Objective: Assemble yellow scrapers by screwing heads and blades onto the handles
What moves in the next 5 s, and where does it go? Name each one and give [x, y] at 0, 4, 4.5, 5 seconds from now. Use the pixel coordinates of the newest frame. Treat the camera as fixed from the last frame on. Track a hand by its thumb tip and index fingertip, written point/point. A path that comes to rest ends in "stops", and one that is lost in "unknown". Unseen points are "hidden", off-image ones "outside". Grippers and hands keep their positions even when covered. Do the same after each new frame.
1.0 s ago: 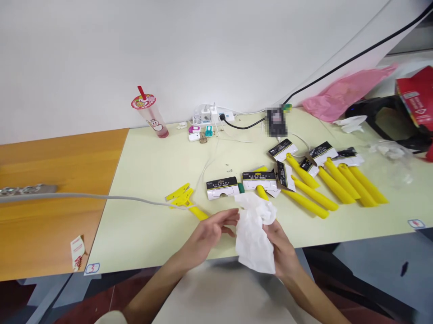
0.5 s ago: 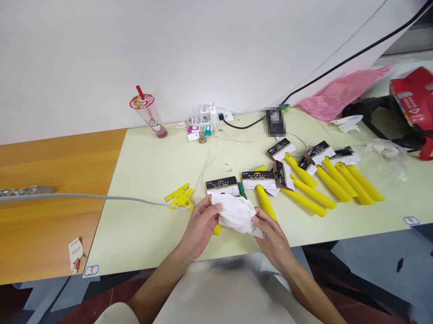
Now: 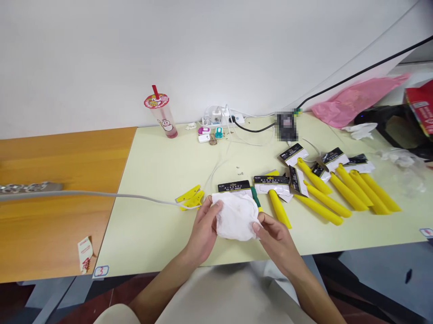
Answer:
white tissue: [236, 216] hidden hidden [269, 209]
yellow scraper handle: [200, 202] [214, 216] [201, 201] [188, 185]
yellow scraper head plate: [187, 193] [180, 200] [162, 190] [141, 157]
metal scraper blade: hidden hidden [171, 185] [150, 154]
left hand: [224, 200]/[224, 201] [195, 210]/[181, 208] [183, 191]/[176, 193] [170, 157]/[162, 159]

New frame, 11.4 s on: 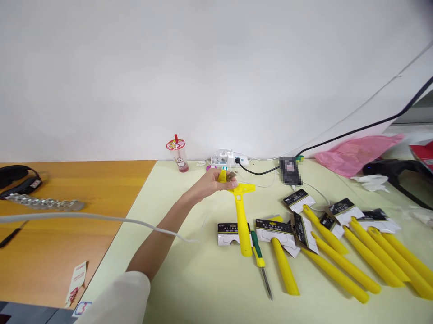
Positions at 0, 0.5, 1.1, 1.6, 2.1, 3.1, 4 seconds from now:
yellow scraper handle: [242, 216] [241, 212] [244, 178] [233, 181] [235, 185] [249, 194] [261, 188]
yellow scraper head plate: [223, 176] [217, 173] [219, 155] [210, 155] [211, 156] [212, 158] [222, 154]
metal scraper blade: [231, 176] [226, 172] [232, 151] [222, 152] [222, 152] [223, 152] [233, 152]
green and yellow screwdriver: [260, 260] [260, 260] [260, 260] [260, 260] [259, 257] [256, 175] [256, 164]
left hand: [240, 188]/[235, 186] [238, 183]/[230, 181] [245, 160]/[238, 162] [232, 159]/[225, 162] [234, 159]/[227, 163] [238, 159]/[230, 163] [231, 154]/[229, 158]

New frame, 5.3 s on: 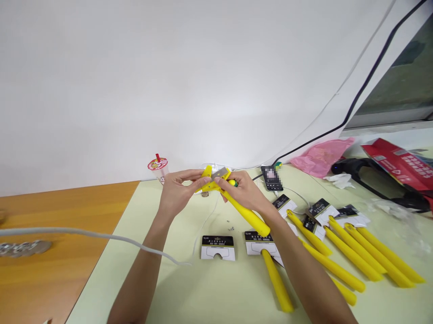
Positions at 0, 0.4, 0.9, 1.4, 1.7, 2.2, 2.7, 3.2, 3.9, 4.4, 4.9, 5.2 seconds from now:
yellow scraper handle: [242, 208] [239, 208] [237, 209] [234, 210] [234, 211] [231, 215] [226, 212] [232, 212] [237, 215] [238, 218] [238, 211] [233, 214]
yellow scraper head plate: [206, 173] [201, 169] [207, 173] [213, 178] [213, 175] [212, 174] [210, 178] [211, 178] [209, 185] [205, 189] [207, 179] [203, 184]
green and yellow screwdriver: [233, 183] [231, 182] [228, 183] [231, 183] [231, 183] [229, 196] [231, 202] [228, 186] [228, 190] [228, 193] [232, 186] [230, 186]
left hand: [212, 178]/[208, 172] [206, 172]/[202, 173] [206, 179]/[210, 168] [208, 176]/[206, 177] [209, 177]/[205, 173] [207, 174]/[206, 169] [208, 177]/[207, 173] [203, 175]/[207, 177] [202, 183]/[202, 189] [197, 186]/[196, 192] [201, 176]/[197, 182] [201, 176]/[201, 179]
right hand: [214, 178]/[224, 197] [213, 177]/[222, 197] [208, 180]/[218, 199] [212, 177]/[219, 195] [214, 177]/[218, 196] [212, 178]/[215, 198] [207, 184]/[212, 198] [207, 181]/[217, 201] [208, 189]/[219, 206] [206, 191]/[219, 209] [212, 180]/[220, 202] [209, 178]/[216, 201]

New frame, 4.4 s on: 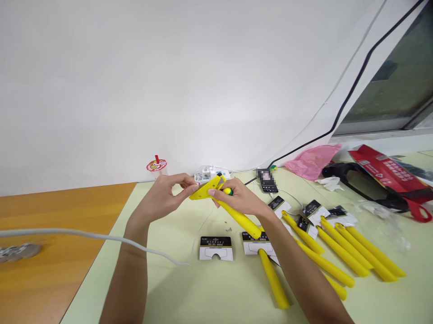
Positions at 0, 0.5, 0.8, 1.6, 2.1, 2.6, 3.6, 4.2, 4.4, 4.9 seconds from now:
yellow scraper handle: [237, 216] [237, 209] [232, 213] [220, 213] [219, 212] [214, 213] [216, 216] [219, 215] [221, 215] [223, 215]
yellow scraper head plate: [206, 188] [208, 179] [203, 184] [200, 189] [208, 177] [209, 175] [210, 175] [209, 177] [207, 178] [205, 179]
metal scraper blade: [221, 180] [223, 170] [218, 168] [207, 177] [201, 182] [200, 180] hidden hidden hidden hidden
green and yellow screwdriver: [228, 192] [232, 186] [230, 186] [218, 222] [218, 219] [216, 202] [218, 202] stops
left hand: [198, 185]/[197, 192] [202, 175]/[198, 182] [202, 176]/[201, 179] [201, 186]/[204, 189] [204, 181]/[205, 182] [202, 177]/[202, 177] [197, 179]/[203, 178] [204, 187]/[206, 179] [202, 188]/[206, 179] [202, 190]/[207, 181]
right hand: [207, 191]/[219, 208] [213, 180]/[220, 201] [210, 178]/[216, 200] [195, 189]/[205, 196] [203, 178]/[205, 195] [204, 178]/[204, 195] [205, 179]/[203, 202] [209, 175]/[206, 199] [214, 171]/[205, 195] [204, 179]/[208, 202]

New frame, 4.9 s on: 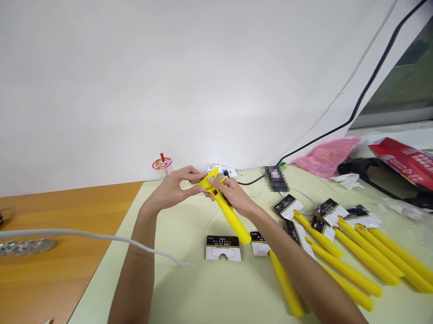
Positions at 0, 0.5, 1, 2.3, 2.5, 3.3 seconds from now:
yellow scraper head plate: [210, 176] [207, 180] [213, 174] [219, 172] [220, 172] [214, 177]
green and yellow screwdriver: [227, 198] [225, 186] [229, 184] [231, 188] [231, 189] [231, 197]
left hand: [207, 187]/[212, 177] [207, 173]/[209, 176] [209, 165]/[210, 166] [210, 166]/[213, 166] [213, 171]/[215, 170] [207, 177]/[212, 171]

